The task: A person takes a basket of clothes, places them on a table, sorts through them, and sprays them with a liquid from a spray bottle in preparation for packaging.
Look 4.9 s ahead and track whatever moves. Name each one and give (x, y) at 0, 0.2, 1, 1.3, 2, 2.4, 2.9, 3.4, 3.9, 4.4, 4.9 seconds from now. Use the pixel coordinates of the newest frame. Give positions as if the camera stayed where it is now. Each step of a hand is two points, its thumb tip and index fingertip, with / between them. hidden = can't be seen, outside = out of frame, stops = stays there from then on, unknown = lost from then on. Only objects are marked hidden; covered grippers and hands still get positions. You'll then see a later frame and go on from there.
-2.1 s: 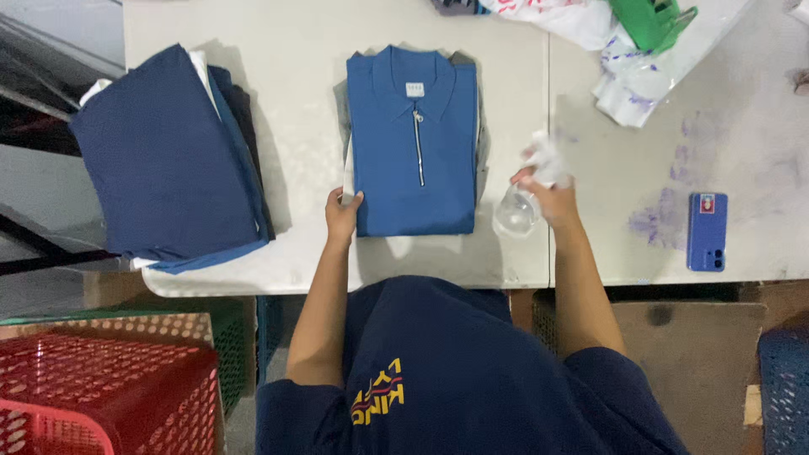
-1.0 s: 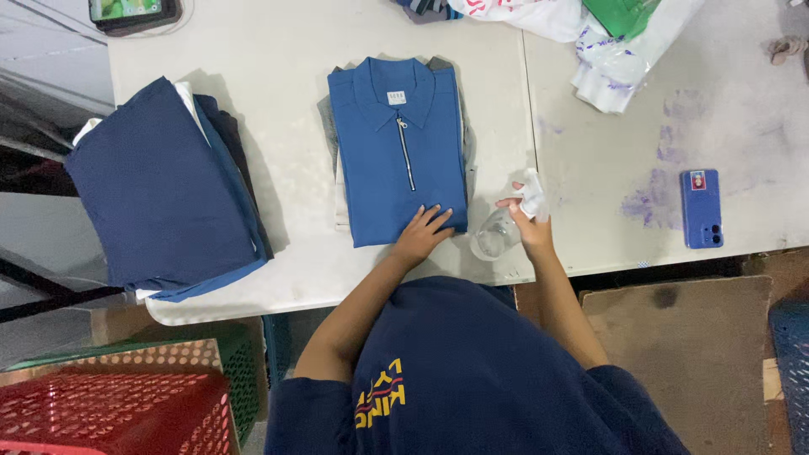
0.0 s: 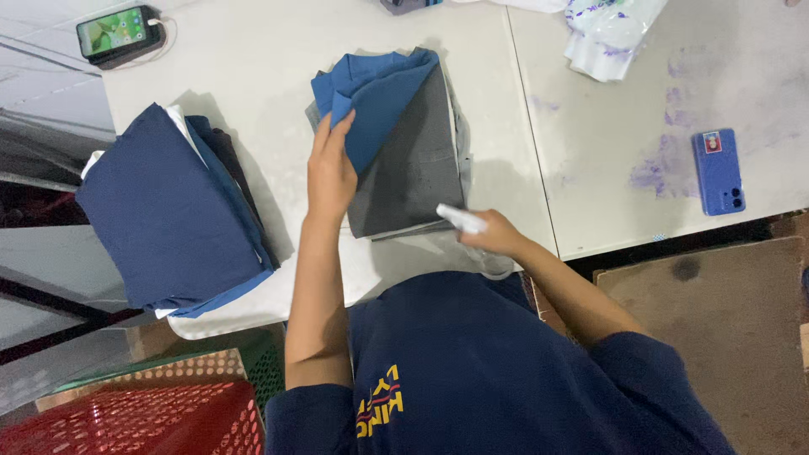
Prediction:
clear spray bottle: (480, 243) (483, 207) (511, 226) (519, 225) (494, 204) (506, 241) (516, 203) (524, 211) (530, 222) (532, 228) (504, 227)
blue zip-neck polo shirt: (369, 101) (368, 101) (395, 147) (395, 147) (360, 75) (373, 107) (393, 147) (396, 149) (395, 150) (388, 140) (370, 86)
dark gray folded garment: (407, 171) (407, 171) hidden hidden (405, 111) (417, 136) hidden hidden hidden hidden (440, 116)
beige folded garment: hidden hidden hidden hidden (420, 166) (420, 166) hidden hidden hidden (442, 163) (402, 115)
left hand: (340, 154)/(353, 119) (343, 160)/(357, 126) (446, 215)/(443, 221) (449, 217)/(442, 219) (344, 125)/(345, 124) (375, 163)/(375, 161) (444, 219)/(443, 214) (444, 217)/(444, 214) (445, 219)/(445, 215) (412, 210)/(410, 199) (358, 135)/(352, 132)
right hand: (461, 245)/(459, 227) (476, 199)/(472, 179) (503, 218)/(500, 206) (512, 214)/(511, 202) (483, 197)/(481, 197) (489, 244)/(491, 238) (504, 202)/(521, 185) (514, 215)/(530, 192) (525, 227)/(529, 210) (520, 215)/(515, 214) (484, 240)/(488, 219)

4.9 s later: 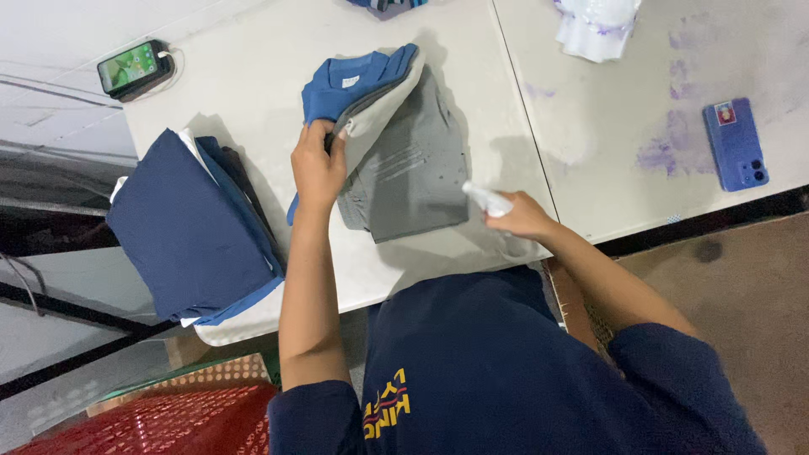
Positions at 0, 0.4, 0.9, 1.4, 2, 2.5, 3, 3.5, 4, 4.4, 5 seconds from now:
clear spray bottle: (502, 219) (504, 219) (620, 107) stops
blue zip-neck polo shirt: (348, 91) (348, 100) (385, 148) (383, 145) (393, 152) (393, 153) (388, 172) (431, 136) stops
dark gray folded garment: (360, 111) (377, 113) hidden hidden hidden hidden hidden hidden hidden hidden hidden
beige folded garment: (379, 116) (391, 112) (448, 193) (452, 192) hidden hidden hidden (371, 195) (383, 197) hidden hidden
light gray folded pants: (411, 171) (411, 171) hidden hidden hidden hidden hidden (313, 195) (311, 199) (314, 225) (331, 106)
left hand: (342, 140)/(335, 137) (361, 149)/(355, 144) (428, 209)/(427, 205) (431, 212)/(432, 201) (343, 186)/(340, 188) (344, 171)/(355, 173) (336, 184)/(364, 190) (295, 223)/(290, 221) (316, 228)/(297, 227) (313, 255)/(302, 250) (288, 155)/(281, 130)
right hand: (480, 233)/(485, 212) (487, 227)/(489, 210) (611, 85)/(661, 72) (487, 153)/(482, 155) (431, 154)/(455, 143) (438, 151)/(447, 137) (404, 152)/(421, 124) (463, 127)/(466, 98) (420, 150)/(414, 134) (353, 220)/(360, 207) (419, 114)/(418, 45)

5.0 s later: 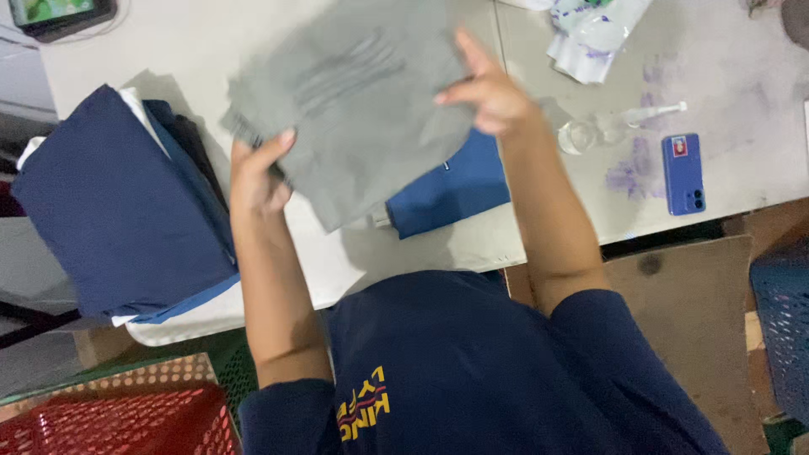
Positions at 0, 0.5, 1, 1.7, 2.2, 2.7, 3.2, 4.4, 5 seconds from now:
clear spray bottle: (607, 128) (607, 128) (607, 128) (607, 128) (607, 128) (607, 128) (607, 128) (616, 125) (352, 204)
blue zip-neck polo shirt: (455, 187) (455, 187) (485, 53) (482, 48) (481, 47) (476, 46) (302, 74) stops
light gray folded pants: (351, 95) (420, 135) (426, 132) (425, 127) (424, 120) (421, 119) (402, 132) stops
left hand: (292, 144)/(280, 112) (405, 178)/(375, 159) (401, 150)/(376, 156) (396, 149)/(377, 129) (387, 138)/(364, 127) (392, 149)/(367, 142) (364, 162)/(347, 153) (381, 221)/(374, 196) (222, 306)/(188, 307)
right hand: (439, 115)/(443, 41) (487, 166)/(492, 130) (488, 178)/(504, 164) (480, 169)/(489, 142) (474, 167)/(491, 147) (480, 159)/(490, 142) (426, 102)/(422, 86) (631, 103)/(675, 109) (338, 225)/(330, 195)

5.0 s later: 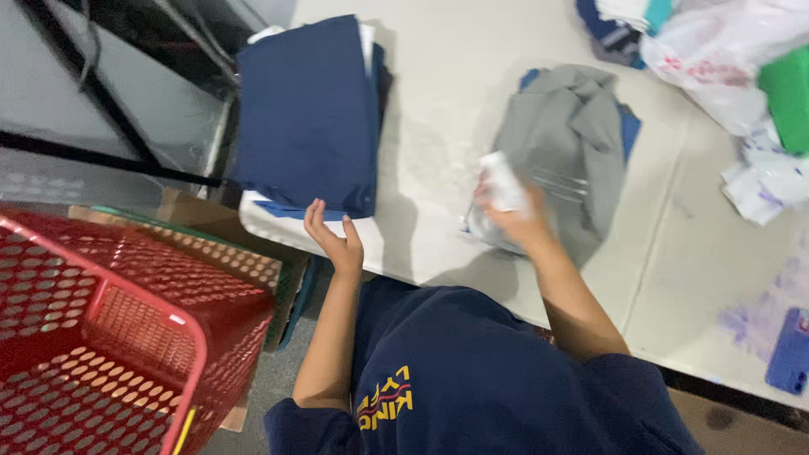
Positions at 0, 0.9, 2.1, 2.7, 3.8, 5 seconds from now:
clear spray bottle: (496, 202) (385, 211) (404, 202) (388, 233) (423, 96) (429, 80)
navy drawstring shorts: (306, 116) (306, 116) (306, 116) (282, 93) (304, 110) (275, 98)
white folded garment with logo: (367, 44) (367, 44) (367, 44) (367, 44) (367, 44) (319, 149)
left hand: (345, 224)/(327, 208) (250, 174)/(243, 171) (361, 223)/(358, 188) (256, 146)/(271, 131) (353, 221)/(354, 189) (307, 180)/(319, 168)
right hand: (482, 212)/(491, 183) (370, 212)/(381, 201) (395, 201)/(401, 183) (376, 242)/(378, 227) (411, 98)/(438, 78) (270, 103)/(274, 57)

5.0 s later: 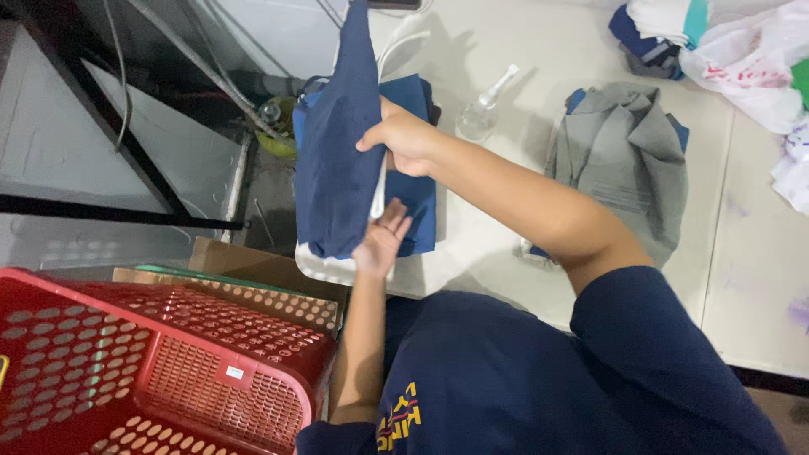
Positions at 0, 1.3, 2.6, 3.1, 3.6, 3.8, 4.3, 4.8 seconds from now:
clear spray bottle: (483, 111) (483, 111) (483, 111) (483, 111) (483, 106) (490, 117) (555, 150) (567, 242)
navy drawstring shorts: (341, 145) (604, 179) (648, 195) stops
white folded garment with logo: (379, 190) (578, 95) (624, 105) (631, 103) stops
blue folded shorts: (407, 164) (407, 164) (407, 164) (407, 164) (379, 163) (367, 163) (361, 155) (452, 156)
black shorts with pale stripe: hidden (531, 139) (531, 139) (531, 139) (470, 107) (451, 105) (455, 107) (548, 136)
left hand: (375, 222)/(384, 209) (561, 196)/(541, 194) (621, 193)/(594, 179) (464, 214)/(461, 195) (426, 170)/(441, 153) (426, 177)/(424, 166) (419, 167)/(410, 165) (505, 182)/(500, 173)
right hand: (360, 155)/(354, 109) (660, 219)/(666, 209) (685, 236)/(702, 232) (560, 172)/(582, 140) (469, 112)/(506, 78) (479, 123)/(510, 89) (543, 158)/(575, 129) (565, 248)/(599, 214)

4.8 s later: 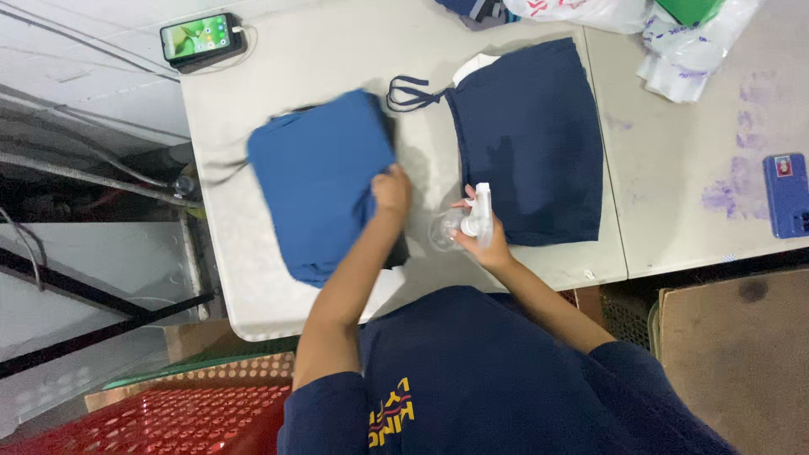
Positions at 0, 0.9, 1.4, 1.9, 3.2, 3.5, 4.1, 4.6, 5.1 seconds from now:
clear spray bottle: (460, 224) (441, 248) (434, 302) (406, 288) (459, 303) (462, 267) (476, 281) (465, 306) (460, 279)
blue folded shorts: (325, 183) (356, 185) (352, 190) (370, 183) (333, 166) (332, 161) (352, 190) (336, 171) (330, 157)
blue folded shorts: hidden hidden hidden (295, 215) (349, 196) (348, 191) hidden hidden hidden
dark gray folded shorts: hidden hidden hidden hidden (378, 229) (378, 229) (380, 208) (382, 191) (363, 184)
black shorts with pale stripe: (389, 139) hidden hidden hidden hidden hidden hidden (376, 246) (376, 246)
left hand: (397, 181)/(390, 173) (304, 246)/(289, 238) (328, 215)/(314, 196) (349, 207)/(351, 171) (307, 214)/(313, 214) (304, 217)/(312, 213) (414, 279)/(414, 257) (344, 230)/(334, 227) (314, 217)/(302, 211)
right hand: (451, 236)/(469, 193) (419, 251)/(430, 236) (420, 313)/(430, 293) (393, 306)/(403, 298) (440, 316)/(441, 302) (444, 273)/(444, 265) (463, 281)/(466, 268) (445, 314)/(447, 299) (442, 283)/(447, 264)

